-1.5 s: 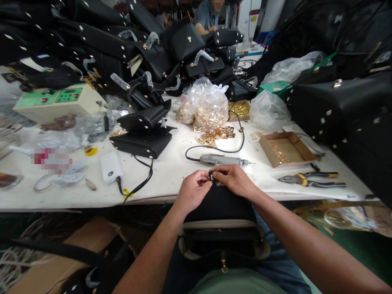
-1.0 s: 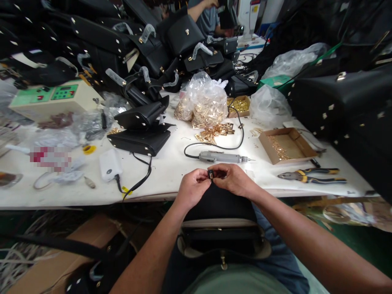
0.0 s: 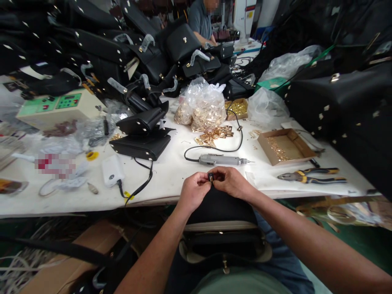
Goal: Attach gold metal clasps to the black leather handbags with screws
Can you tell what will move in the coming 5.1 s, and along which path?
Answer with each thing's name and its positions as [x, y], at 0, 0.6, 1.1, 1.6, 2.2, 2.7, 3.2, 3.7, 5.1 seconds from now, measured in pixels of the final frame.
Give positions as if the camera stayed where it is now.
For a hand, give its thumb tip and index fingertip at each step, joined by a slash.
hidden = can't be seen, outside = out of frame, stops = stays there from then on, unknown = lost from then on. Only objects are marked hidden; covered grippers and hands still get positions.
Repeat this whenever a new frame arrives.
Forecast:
black leather handbag: [222, 219] [221, 219] [220, 218] [218, 213] [222, 242] [228, 261] outside outside [220, 221]
gold metal clasp: [211, 178] [211, 176] [211, 178] [210, 179] [211, 190] [218, 217] [231, 251] [229, 266] [214, 182]
left hand: [211, 184]/[212, 179] [212, 183]/[212, 177] [211, 183]/[212, 178] [209, 186]/[211, 180] [210, 196]/[212, 189] [211, 219]/[217, 213] [220, 250]/[232, 252] [222, 278]/[229, 264] [211, 197]/[216, 189]
right hand: [217, 184]/[208, 179] [214, 182]/[212, 173] [213, 174]/[211, 176] [212, 177]/[208, 180] [232, 187]/[228, 181] [224, 219]/[220, 220] [242, 263]/[237, 264] [236, 268]/[238, 273] [214, 179]/[216, 184]

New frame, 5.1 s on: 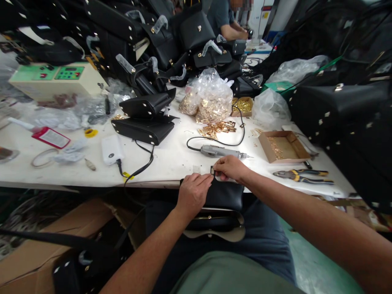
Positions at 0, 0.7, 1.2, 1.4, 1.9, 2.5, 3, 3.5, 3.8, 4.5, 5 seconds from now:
black leather handbag: [216, 207] [217, 205] [217, 205] [218, 203] [217, 205] [217, 206] [218, 207] [218, 205] [217, 204] [217, 193] [220, 190]
left hand: [209, 184]/[214, 178] [212, 187]/[216, 178] [214, 188]/[215, 178] [214, 188]/[213, 179] [214, 189]/[213, 177] [215, 190]/[214, 179] [214, 191]/[214, 179] [214, 189]/[214, 177] [214, 188]/[214, 177] [210, 183]/[214, 174] [208, 183]/[212, 174]
right hand: [213, 169]/[215, 173] [215, 168]/[215, 170] [214, 167]/[215, 169] [212, 169]/[214, 170] [217, 173]/[214, 169] [213, 176]/[214, 169] [220, 171]/[216, 173] [218, 173]/[213, 172] [216, 172]/[213, 170] [227, 147]/[225, 147] [251, 125]/[248, 122]

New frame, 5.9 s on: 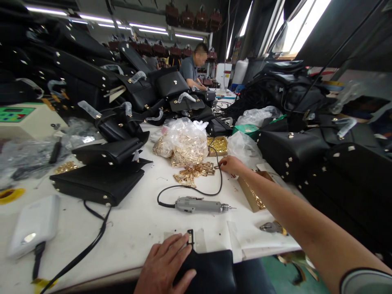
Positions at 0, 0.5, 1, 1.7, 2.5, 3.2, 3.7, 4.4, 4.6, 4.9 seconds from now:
black leather handbag: [203, 276] [199, 293] outside outside outside outside outside outside stops
gold clasp backing plate: [218, 167] [210, 189] [196, 230] [192, 238] stops
left hand: [186, 265]/[191, 247] [188, 266]/[193, 250] [196, 273]/[194, 251] [195, 274]/[197, 252] [195, 273]/[196, 252] stops
right hand: [222, 169]/[219, 167] [234, 158]/[231, 157] [197, 231]/[190, 227] [195, 231]/[190, 233] [194, 236]/[190, 229] [195, 240]/[188, 232] stops

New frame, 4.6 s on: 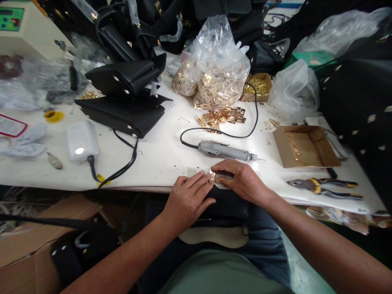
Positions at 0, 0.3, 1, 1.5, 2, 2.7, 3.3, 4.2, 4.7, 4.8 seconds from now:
black leather handbag: [216, 215] [216, 215] [217, 215] [218, 214] [219, 215] [218, 219] [220, 213] [219, 214] [219, 217] [216, 223]
gray electric screwdriver: [226, 152] [226, 152] [226, 152] [226, 152] [226, 152] [226, 152] [222, 149] [297, 93] [311, 100] [297, 120]
right hand: [216, 178]/[210, 171] [216, 178]/[211, 171] [218, 178]/[212, 169] [217, 177]/[211, 171] [217, 176]/[212, 173] [215, 175]/[210, 177] [227, 156]/[225, 145] [278, 90]/[279, 102] [293, 87]/[287, 107] [281, 102]/[275, 120]

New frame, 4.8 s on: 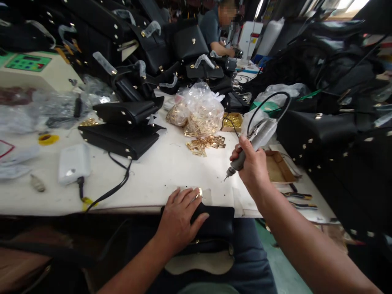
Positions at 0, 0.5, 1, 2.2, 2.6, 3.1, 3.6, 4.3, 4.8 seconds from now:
black leather handbag: [203, 238] [202, 241] [202, 240] [202, 238] [201, 239] [200, 238] [202, 235] [203, 230] [202, 236]
gray electric screwdriver: [252, 147] [223, 167] [224, 167] [220, 162] [216, 164] [211, 163] [255, 144] [260, 136] [264, 141]
left hand: [205, 213]/[205, 199] [207, 212]/[205, 198] [204, 209]/[206, 199] [205, 211]/[204, 198] [205, 211]/[204, 198] [205, 211]/[204, 198] [204, 209]/[203, 199] [198, 205]/[203, 199] [199, 206]/[201, 205]
right hand: [241, 136]/[241, 147] [211, 159]/[214, 170] [211, 160]/[213, 172] [203, 161]/[204, 174] [195, 168]/[200, 177] [193, 169]/[199, 179] [234, 145]/[234, 158] [247, 134]/[248, 145] [253, 133]/[251, 146]

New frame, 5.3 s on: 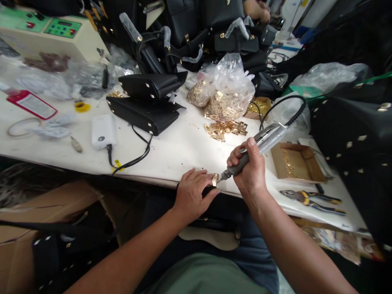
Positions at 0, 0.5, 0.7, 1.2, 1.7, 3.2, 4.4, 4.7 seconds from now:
gray electric screwdriver: [255, 149] [254, 152] [252, 151] [256, 151] [255, 151] [256, 152] [253, 156] [251, 160]
right hand: [249, 138]/[244, 152] [247, 142]/[243, 155] [243, 143]/[240, 156] [245, 144]/[241, 157] [243, 145]/[239, 158] [243, 147]/[238, 161] [236, 153]/[233, 166] [230, 161]/[228, 169]

